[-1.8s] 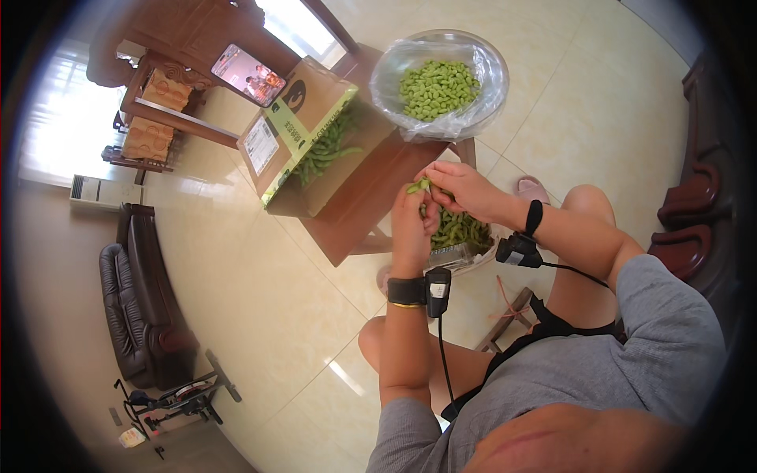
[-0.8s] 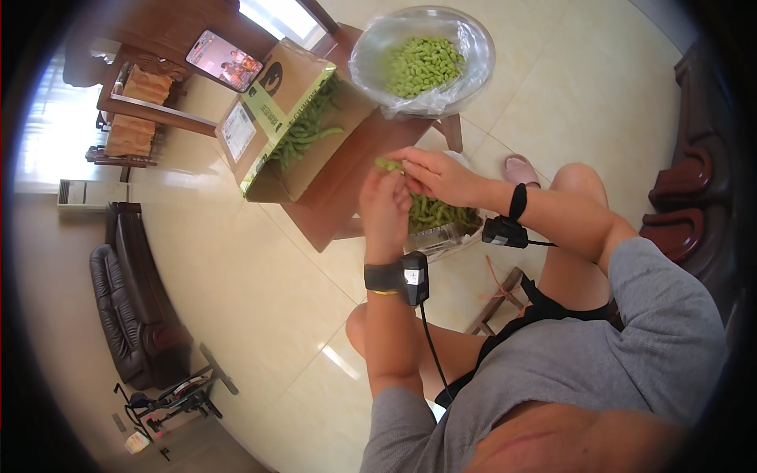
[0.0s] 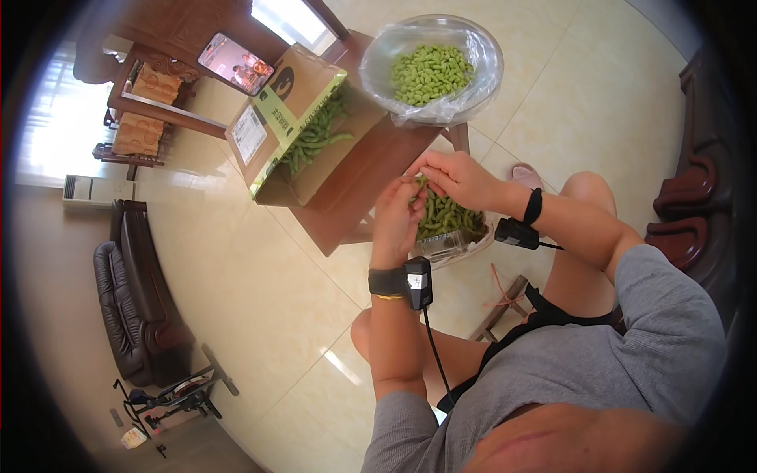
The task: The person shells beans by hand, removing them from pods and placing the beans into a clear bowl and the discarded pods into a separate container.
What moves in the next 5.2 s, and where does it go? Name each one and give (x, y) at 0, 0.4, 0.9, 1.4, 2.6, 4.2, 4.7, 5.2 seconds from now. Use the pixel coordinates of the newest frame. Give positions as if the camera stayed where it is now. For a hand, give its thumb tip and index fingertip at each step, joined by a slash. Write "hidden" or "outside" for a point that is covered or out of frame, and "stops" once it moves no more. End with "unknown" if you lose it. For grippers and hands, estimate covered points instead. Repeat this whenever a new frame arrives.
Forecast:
green bean pod: hidden hidden hidden (411, 174) (423, 185) (417, 185) (419, 189) (414, 174)
left hand: (411, 183)/(416, 181) (411, 183)/(419, 180) (399, 188)/(409, 183) (405, 176)/(413, 176) (426, 189)/(427, 189) (401, 180)/(412, 187) stops

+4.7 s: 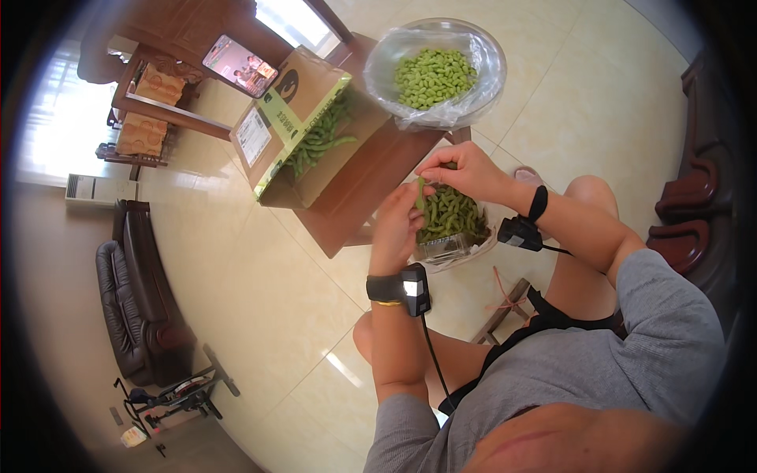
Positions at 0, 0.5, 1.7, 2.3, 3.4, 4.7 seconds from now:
green bean pod: (421, 193) (416, 178) (404, 174) (399, 169) (410, 193) hidden
left hand: (411, 183)/(422, 186) (409, 182)/(416, 188) (407, 188)/(409, 195) (404, 180)/(411, 182) (423, 188)/(427, 188) (422, 186)/(423, 191)
right hand: (428, 174)/(423, 174) (428, 171)/(428, 173) (423, 181)/(419, 180) (414, 173)/(407, 163) (426, 177)/(425, 171) (435, 192)/(422, 163)

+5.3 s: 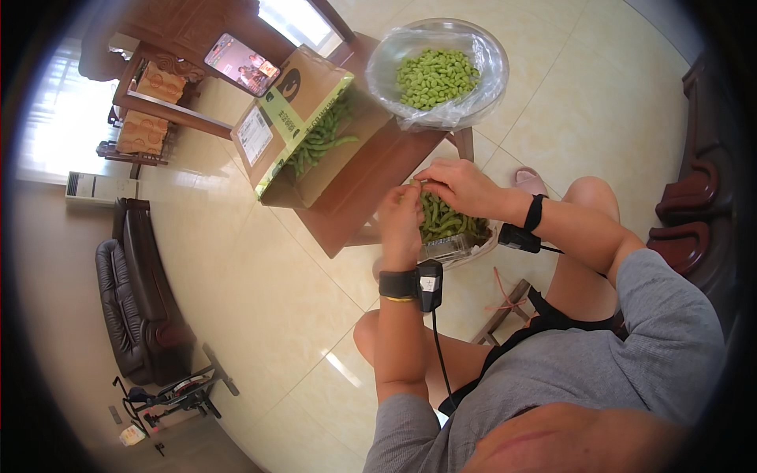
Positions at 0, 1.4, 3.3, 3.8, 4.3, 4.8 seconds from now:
green bean pod: (420, 183) (416, 187) (412, 186) (405, 180) stops
left hand: (413, 187)/(416, 190) (408, 189)/(413, 201) (410, 187)/(413, 193) (398, 179)/(409, 188) (405, 181)/(414, 184) (396, 181)/(405, 184)
right hand: (429, 187)/(417, 173) (429, 184)/(415, 181) (426, 185)/(411, 178) (417, 182)/(406, 183) (421, 187)/(408, 182) (418, 176)/(403, 180)

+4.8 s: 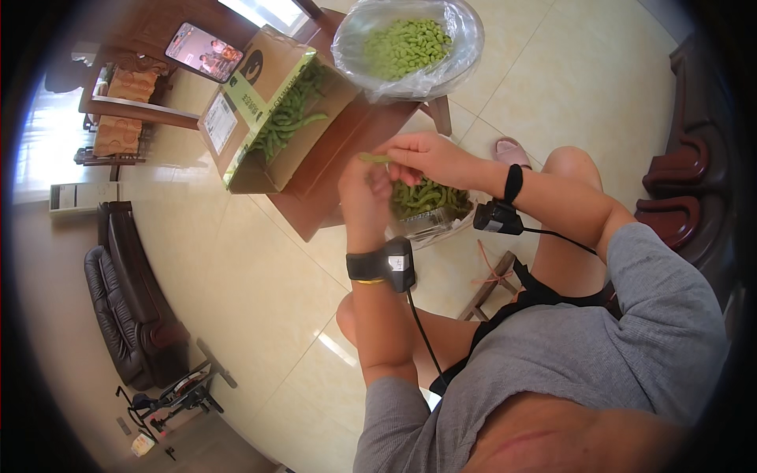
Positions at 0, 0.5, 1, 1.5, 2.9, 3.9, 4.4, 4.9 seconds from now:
green bean pod: (375, 157) (381, 157) (390, 152) hidden (413, 177) (414, 144) hidden hidden
handful of shelled green beans: hidden hidden hidden hidden hidden (393, 184) (386, 175) (419, 184)
left hand: (369, 158)/(379, 160) (383, 161)/(390, 160) (396, 156)/(394, 156) (405, 160)/(408, 159) (407, 165)/(418, 163) (396, 170)/(404, 163) (332, 171)/(386, 151) (368, 177)/(405, 153)
right hand: (392, 151)/(376, 156) (397, 159)/(384, 157) (394, 138)/(391, 141) (405, 144)/(404, 146) (410, 145)/(407, 145) (414, 123)/(407, 122) (405, 155)/(401, 162) (412, 178)/(408, 177)

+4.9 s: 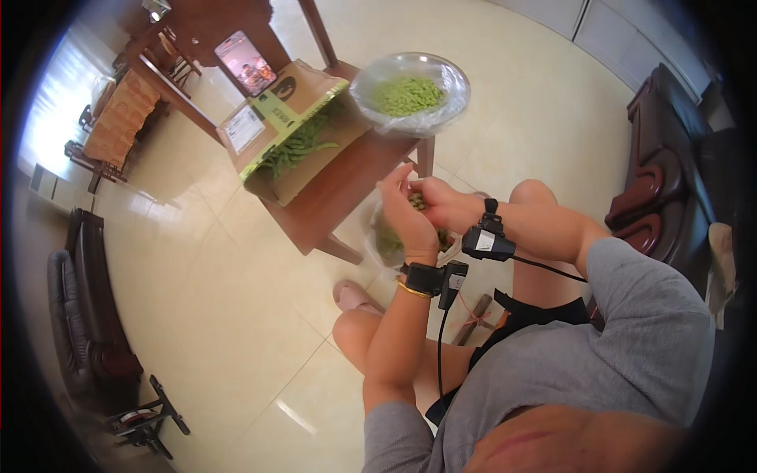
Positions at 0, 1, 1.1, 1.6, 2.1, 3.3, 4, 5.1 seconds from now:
handful of green bean pods: hidden hidden hidden hidden (311, 135) (328, 121) (409, 173) (411, 173)
left hand: (381, 182)/(409, 170) (324, 215)/(359, 204) (322, 216)/(358, 205) unknown
right hand: (408, 200)/(403, 201) (320, 148)/(314, 144) (317, 153)/(312, 149) (298, 149)/(297, 144) (307, 114)/(302, 116) (318, 104)/(312, 101) (388, 179)/(386, 187) (397, 182)/(401, 183)

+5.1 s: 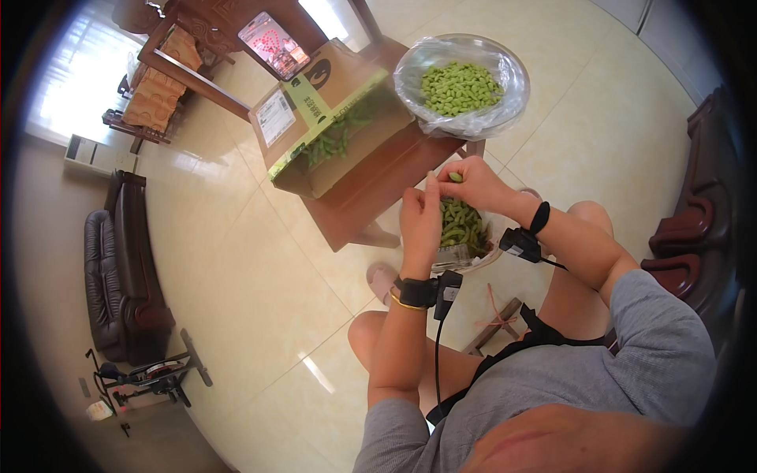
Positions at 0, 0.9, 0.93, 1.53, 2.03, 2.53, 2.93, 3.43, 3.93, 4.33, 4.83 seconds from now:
handful of green bean pods: (454, 177) (434, 195) (434, 194) (439, 193) (433, 192) (433, 195) (435, 196) (451, 191) (455, 189) stops
left hand: (422, 180)/(431, 199) (397, 191)/(405, 207) (398, 191)/(404, 208) (401, 199)/(403, 216) (398, 196)/(411, 203) (402, 196)/(409, 206) (398, 191)/(415, 192) (402, 192)/(417, 208) (407, 191)/(422, 205) stops
right hand: (438, 185)/(442, 186) (419, 196)/(417, 193) (420, 196)/(417, 193) (428, 198)/(420, 198) (421, 198)/(415, 194) (420, 199)/(412, 196) (425, 199)/(415, 194) (429, 193)/(418, 190) stops

